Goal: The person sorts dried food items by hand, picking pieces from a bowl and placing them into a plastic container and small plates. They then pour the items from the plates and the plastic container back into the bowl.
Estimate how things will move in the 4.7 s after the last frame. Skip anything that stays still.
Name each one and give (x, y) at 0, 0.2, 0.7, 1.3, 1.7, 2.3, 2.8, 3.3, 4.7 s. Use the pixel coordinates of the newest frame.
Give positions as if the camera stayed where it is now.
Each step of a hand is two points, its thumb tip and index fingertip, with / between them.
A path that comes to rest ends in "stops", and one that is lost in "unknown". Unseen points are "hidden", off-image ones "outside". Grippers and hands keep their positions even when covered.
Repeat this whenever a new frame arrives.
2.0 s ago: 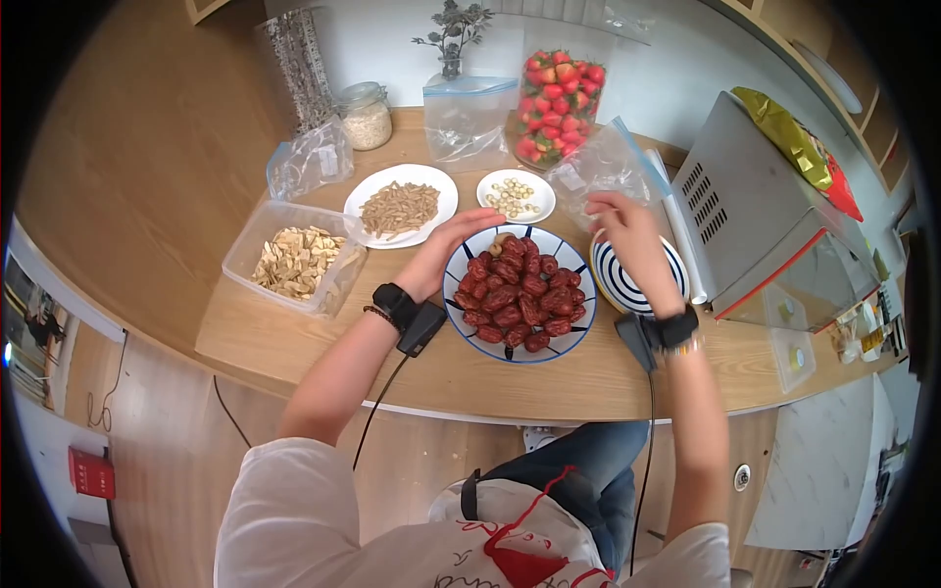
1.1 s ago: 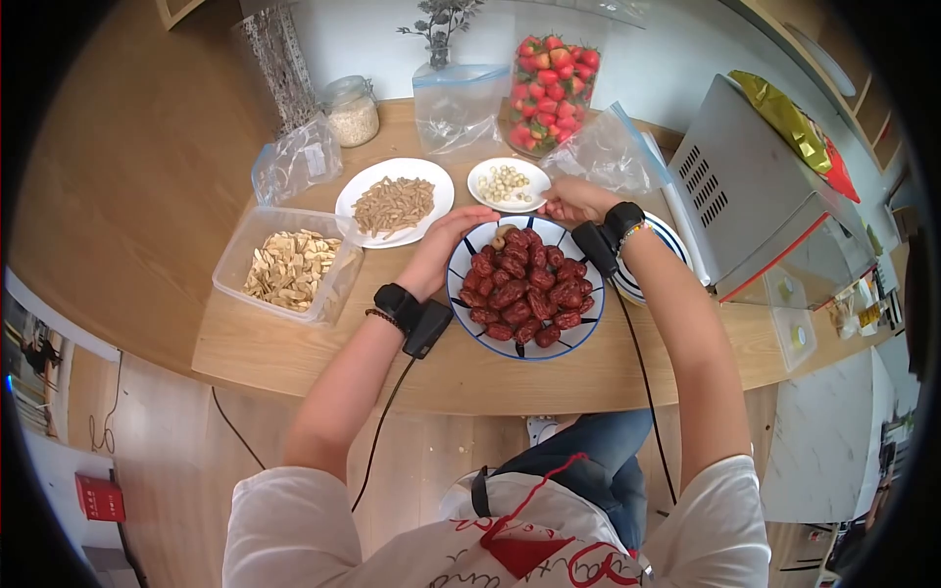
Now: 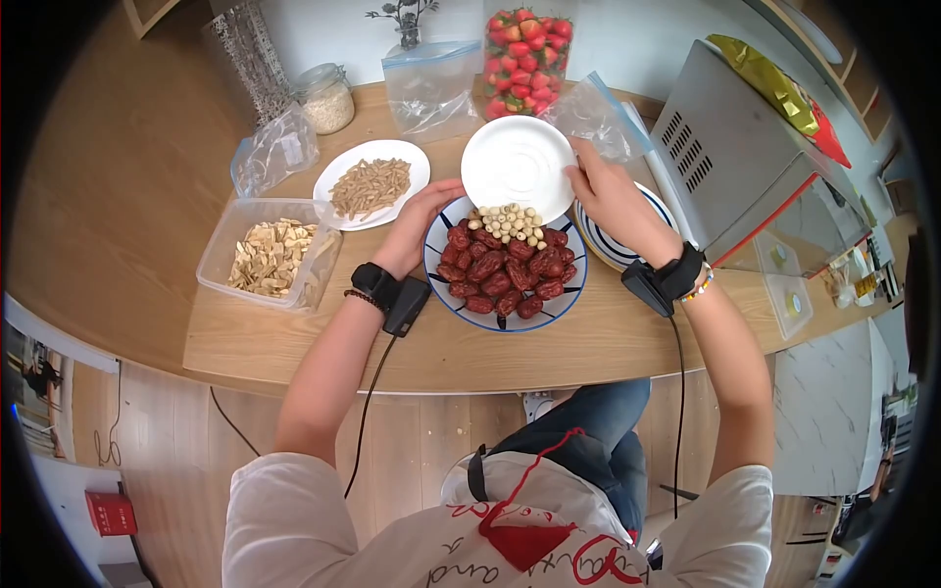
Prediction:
small white saucer: (519, 169) (527, 148) (499, 149) (477, 158) (475, 155) stops
stack of white plates: (372, 184) (372, 184) (372, 184) (372, 184) (372, 184) (370, 180) (379, 151) (380, 161) (512, 153)
left hand: (453, 190)/(466, 184) (452, 189)/(464, 183) (450, 189)/(464, 181) (449, 193)/(466, 181) (453, 198)/(466, 183) (452, 195)/(463, 183) (454, 197)/(467, 189) (453, 197)/(465, 187) (446, 176)/(452, 156)
right hand: (570, 169)/(568, 141) (581, 148)/(582, 122) (538, 158)/(539, 168) (519, 159)/(520, 166) (430, 158)/(443, 167) (411, 167)/(407, 175) (428, 142)/(423, 145) (430, 152)/(426, 159) (573, 156)/(559, 159)

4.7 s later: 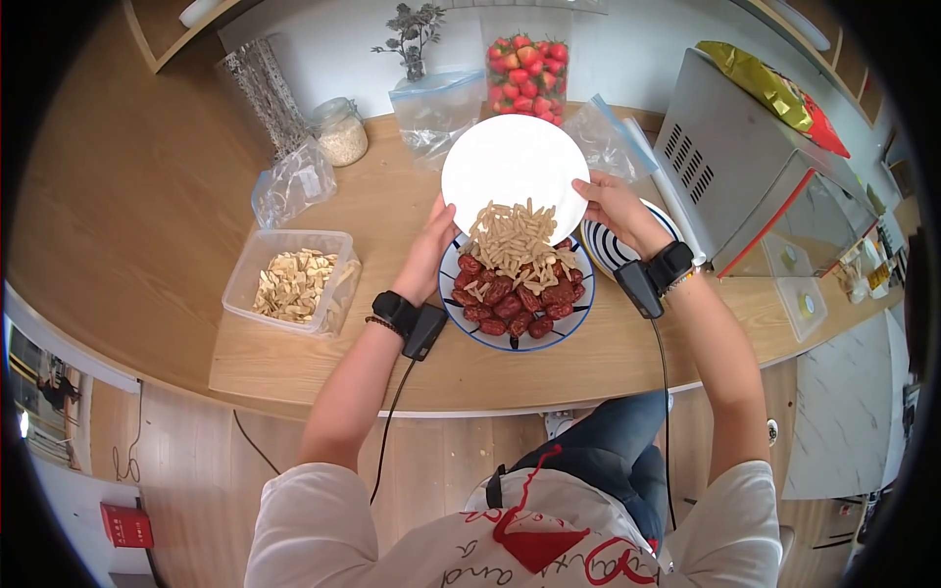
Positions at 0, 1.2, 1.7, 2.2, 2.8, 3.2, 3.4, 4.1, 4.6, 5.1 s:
stack of white plates: (515, 181) (482, 122) (397, 194) (387, 199) (394, 203) stops
clear plastic container: (291, 281) (291, 281) (291, 281) (291, 281) (291, 281) (290, 272) (298, 186) (529, 151) (513, 148) (510, 146)
left hand: (455, 206)/(460, 186) (448, 207)/(473, 201) (462, 222)/(476, 214) (459, 221)/(470, 215) (450, 229)/(459, 214) (455, 224)/(468, 205) (451, 221)/(460, 205) (455, 208)/(477, 199) (477, 222)/(483, 202) (479, 224)/(473, 196)
right hand: (574, 178)/(562, 183) (546, 132)/(534, 132) (439, 182)/(440, 185) (421, 189)/(419, 190) (349, 194)/(364, 194) (314, 234)/(312, 227) (352, 162)/(342, 154) (602, 157)/(596, 125) (602, 168)/(587, 123) (604, 170)/(587, 125)

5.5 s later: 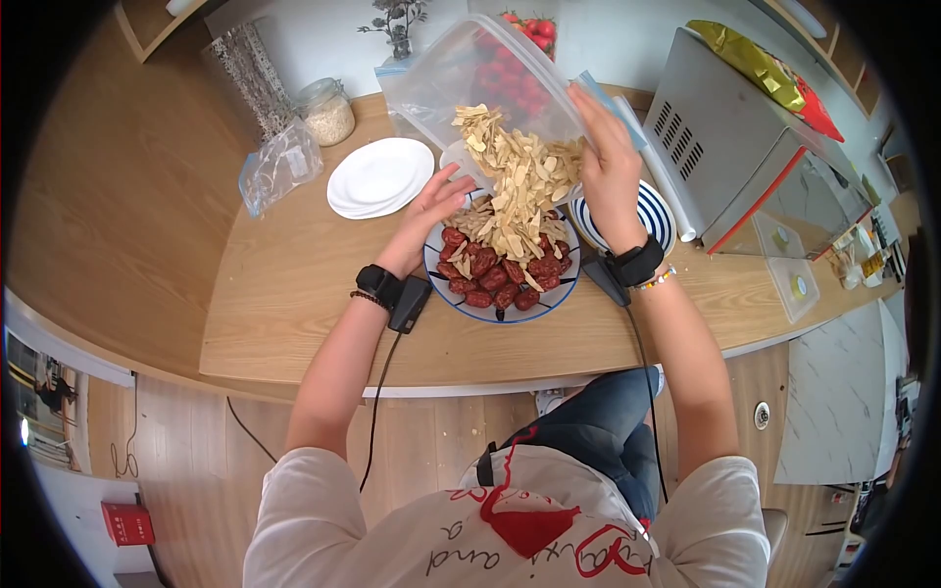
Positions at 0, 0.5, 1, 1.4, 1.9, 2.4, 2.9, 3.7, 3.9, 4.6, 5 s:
clear plastic container: (493, 115) (491, 115) (485, 113) (489, 110) (488, 114) (486, 110) (485, 108) (477, 114) (474, 122) (463, 133) (469, 127)
left hand: (463, 197)/(458, 167) (457, 191)/(457, 171) (453, 187)/(463, 174) (455, 186)/(468, 172) (451, 183)/(469, 175) (432, 173)/(469, 175) (434, 174)/(470, 175) (434, 173)/(474, 184) (433, 174)/(471, 186) (434, 178)/(464, 176) unknown
right hand: (595, 143)/(574, 96) (589, 143)/(566, 94) (593, 148)/(571, 97) (601, 149)/(579, 97) (598, 152)/(571, 102) (601, 151)/(575, 103) (597, 148)/(572, 101) (584, 161)/(553, 117) (572, 166)/(541, 122) (548, 180)/(520, 142) (552, 177)/(528, 140)

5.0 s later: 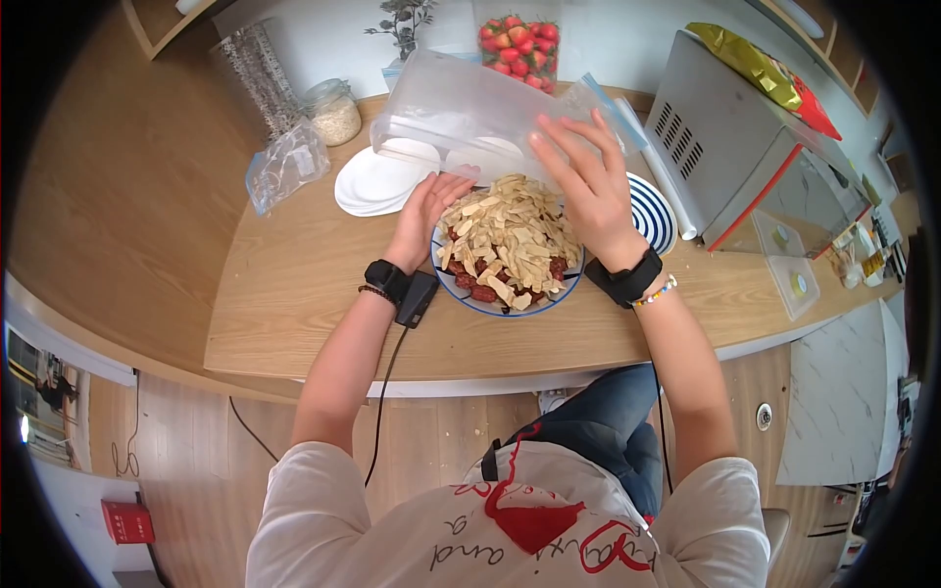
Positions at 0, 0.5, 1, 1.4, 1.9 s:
clear plastic container: (478, 123) (463, 132) (477, 116) (496, 111) (473, 100)
right hand: (556, 174)/(534, 137) (545, 182)/(519, 145) (565, 164)/(536, 128) (583, 156)/(552, 119) (582, 133)/(541, 93)

